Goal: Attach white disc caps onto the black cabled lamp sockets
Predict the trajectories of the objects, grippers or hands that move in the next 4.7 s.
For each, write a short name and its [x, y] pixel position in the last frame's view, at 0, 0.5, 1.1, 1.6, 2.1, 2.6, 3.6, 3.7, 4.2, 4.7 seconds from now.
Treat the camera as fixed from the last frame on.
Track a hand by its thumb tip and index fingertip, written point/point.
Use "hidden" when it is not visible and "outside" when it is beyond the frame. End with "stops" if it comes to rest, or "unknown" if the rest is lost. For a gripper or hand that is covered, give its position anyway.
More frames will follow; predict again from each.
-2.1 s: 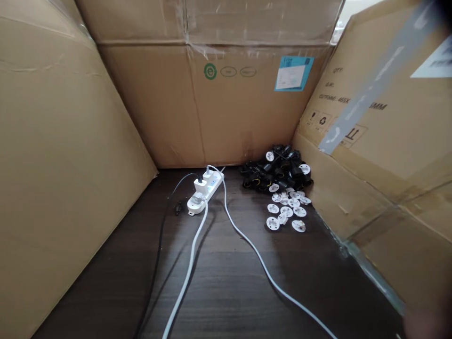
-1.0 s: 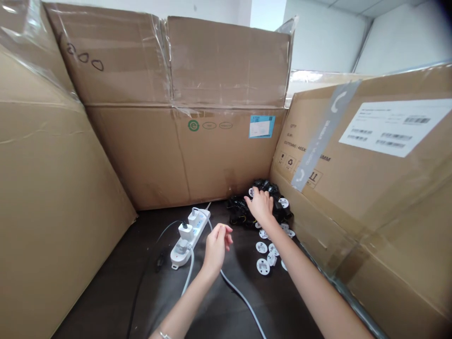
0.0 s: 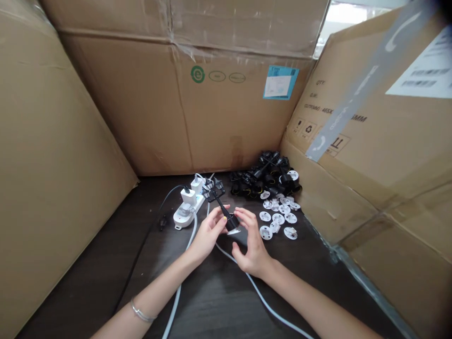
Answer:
left hand: [227, 216]/[230, 206] [227, 215]/[228, 207] [226, 211]/[228, 210] [225, 213]/[219, 216] [230, 220]/[231, 207] [224, 214]/[228, 206] [225, 215]/[228, 209] [225, 215]/[228, 210] [230, 219]/[232, 214] [236, 226]/[235, 215]
right hand: [236, 242]/[236, 214] [235, 240]/[239, 216] [237, 230]/[238, 227] [239, 226]/[238, 226] [242, 228]/[239, 230] [236, 241]/[235, 243] [239, 227]/[240, 228] [239, 226]/[241, 228] [238, 226]/[241, 227] [238, 225]/[243, 223]

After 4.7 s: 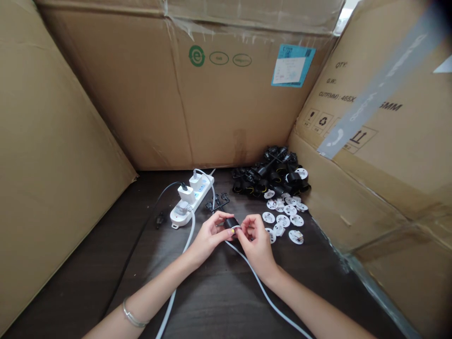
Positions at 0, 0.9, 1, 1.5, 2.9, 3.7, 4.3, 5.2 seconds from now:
white disc cap: [235, 230] [233, 231] [233, 231] [231, 231] [234, 239] [232, 235] [233, 239] [233, 240]
left hand: [235, 231]/[235, 218] [230, 223]/[232, 212] [229, 224]/[232, 215] [231, 226]/[234, 216] [232, 236]/[236, 222] [231, 242]/[235, 216] [230, 244]/[235, 219] [229, 236]/[236, 223]
right hand: [238, 229]/[244, 227] [237, 229]/[241, 225] [238, 228]/[241, 225] [235, 229]/[234, 219] [238, 234]/[235, 231] [242, 235]/[236, 225] [234, 243]/[237, 234] [237, 239]/[239, 236]

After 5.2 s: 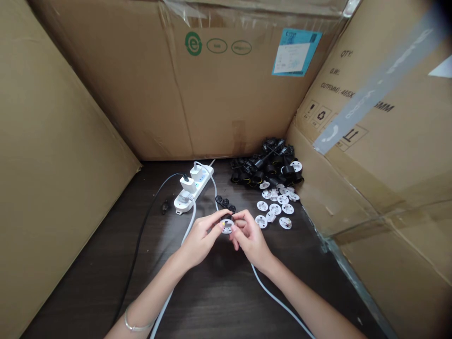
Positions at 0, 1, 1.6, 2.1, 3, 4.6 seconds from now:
black cabled lamp socket: [227, 218] [228, 218] [229, 220] [230, 220] [231, 215] [141, 180]
left hand: [224, 223]/[231, 212] [229, 230]/[232, 208] [230, 231]/[233, 209] [231, 233]/[233, 208] [231, 228]/[230, 213] [143, 185]/[144, 179]
right hand: [231, 225]/[233, 222] [233, 224]/[229, 215] [236, 225]/[230, 215] [234, 226]/[229, 215] [234, 222]/[233, 212] [235, 234]/[229, 233]

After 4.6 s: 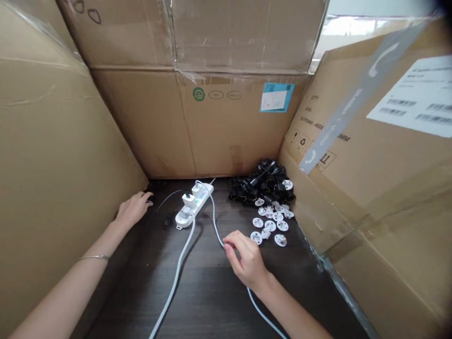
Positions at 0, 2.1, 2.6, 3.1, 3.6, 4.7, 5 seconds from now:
black cabled lamp socket: hidden [212, 226] [217, 225] [222, 225] [225, 224] [227, 227] [227, 227]
white disc cap: [256, 237] [256, 237] [256, 237] [256, 240] [239, 227] [230, 230] [231, 230]
left hand: [151, 201]/[152, 196] [213, 215]/[218, 214] [214, 221]/[221, 215] [222, 225]/[224, 217] [220, 226]/[224, 216] [226, 232]/[228, 221] [225, 233]/[228, 222]
right hand: [228, 246]/[224, 245] [248, 230]/[242, 236] [259, 217]/[255, 216] [258, 236]/[259, 236] [245, 227]/[244, 220] [238, 230]/[233, 225] [237, 231]/[233, 224]

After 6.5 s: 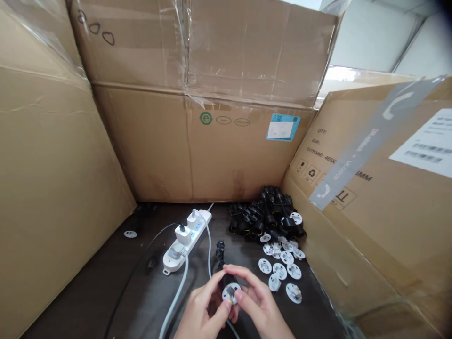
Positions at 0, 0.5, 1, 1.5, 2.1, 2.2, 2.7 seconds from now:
left hand: [230, 298]/[232, 272] [230, 296]/[230, 268] [232, 296]/[229, 266] [227, 291]/[231, 276] [228, 292]/[233, 280] [227, 291]/[233, 275] [232, 304]/[234, 281]
right hand: [237, 291]/[228, 271] [237, 290]/[228, 273] [234, 292]/[226, 277] [238, 290]/[228, 278] [237, 290]/[229, 280] [238, 289]/[231, 277] [236, 304]/[236, 284]

